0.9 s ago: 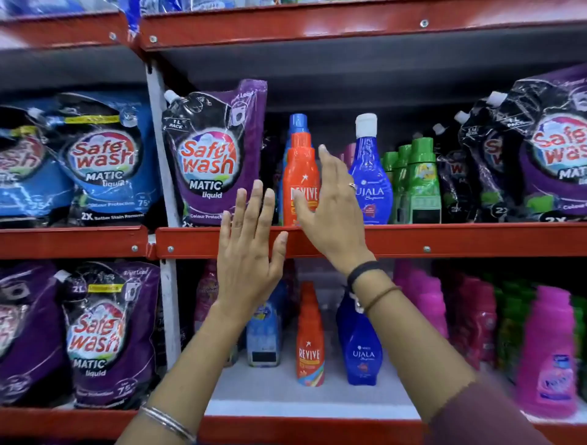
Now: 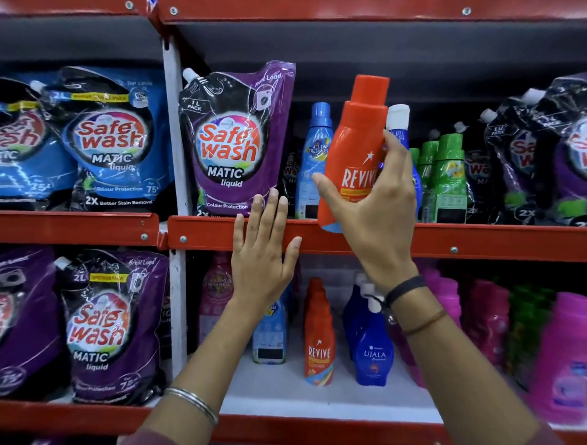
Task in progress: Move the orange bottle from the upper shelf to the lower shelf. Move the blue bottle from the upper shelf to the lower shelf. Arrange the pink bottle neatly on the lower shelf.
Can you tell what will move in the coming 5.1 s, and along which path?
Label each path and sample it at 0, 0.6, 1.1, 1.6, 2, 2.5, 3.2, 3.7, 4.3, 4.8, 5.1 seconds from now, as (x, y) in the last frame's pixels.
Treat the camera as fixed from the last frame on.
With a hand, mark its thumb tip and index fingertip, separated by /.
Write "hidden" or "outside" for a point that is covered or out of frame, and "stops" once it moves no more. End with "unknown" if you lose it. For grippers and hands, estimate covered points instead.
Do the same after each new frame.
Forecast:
orange Revive bottle: (355, 156) (345, 318) (319, 361) stops
blue Ujala bottle with white cap: (404, 161) (404, 161) (404, 161) (404, 161) (404, 161) (396, 167) (421, 263) (386, 361) stops
left hand: (295, 233)/(279, 196) (293, 233)/(279, 197) (292, 232)/(277, 197) (293, 233)/(278, 198) (292, 233)/(279, 197) (292, 235)/(280, 198) (292, 234)/(280, 198) (291, 234)/(278, 199) (292, 234)/(279, 199) (324, 286)/(308, 250) (371, 364)/(358, 323)
right hand: (319, 168)/(382, 133) (315, 334)/(360, 301) (298, 373)/(334, 347) (300, 366)/(348, 339) (387, 206)/(425, 185) (362, 189)/(416, 165) (380, 285)/(439, 252) (359, 380)/(401, 353) (370, 376)/(411, 359) (517, 368)/(564, 365) (539, 369)/outside

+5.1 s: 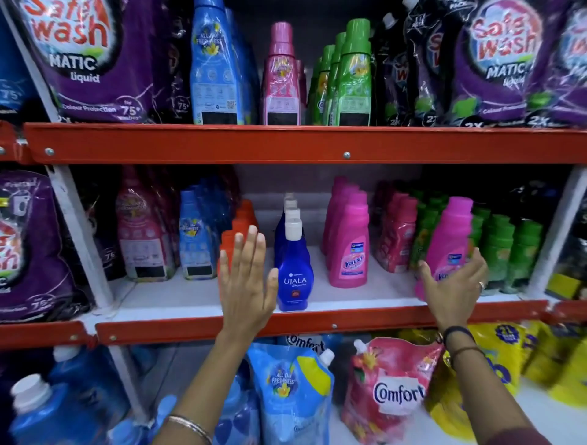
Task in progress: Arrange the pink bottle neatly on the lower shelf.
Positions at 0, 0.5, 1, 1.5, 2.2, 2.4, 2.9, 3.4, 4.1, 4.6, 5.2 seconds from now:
pink Vanish bottle: (447, 248) (447, 249) (391, 244) (360, 252) stops
left hand: (270, 266)/(257, 231) (284, 288)/(274, 257) (284, 289)/(276, 258) (283, 289)/(277, 259) (344, 271)/(338, 256) (341, 267)/(344, 258) (344, 265)/(349, 255) (275, 274)/(274, 256) (274, 266)/(282, 253) (200, 275)/(209, 249) (204, 270)/(221, 249)
right hand: (423, 262)/(474, 251) (426, 263)/(468, 257) (365, 257)/(409, 249) (339, 265)/(379, 258) (400, 256)/(376, 260) (399, 259)/(378, 262) (400, 261)/(380, 264) (338, 269)/(324, 262) (338, 264)/(311, 269) (276, 284)/(263, 275) (268, 274)/(251, 270)

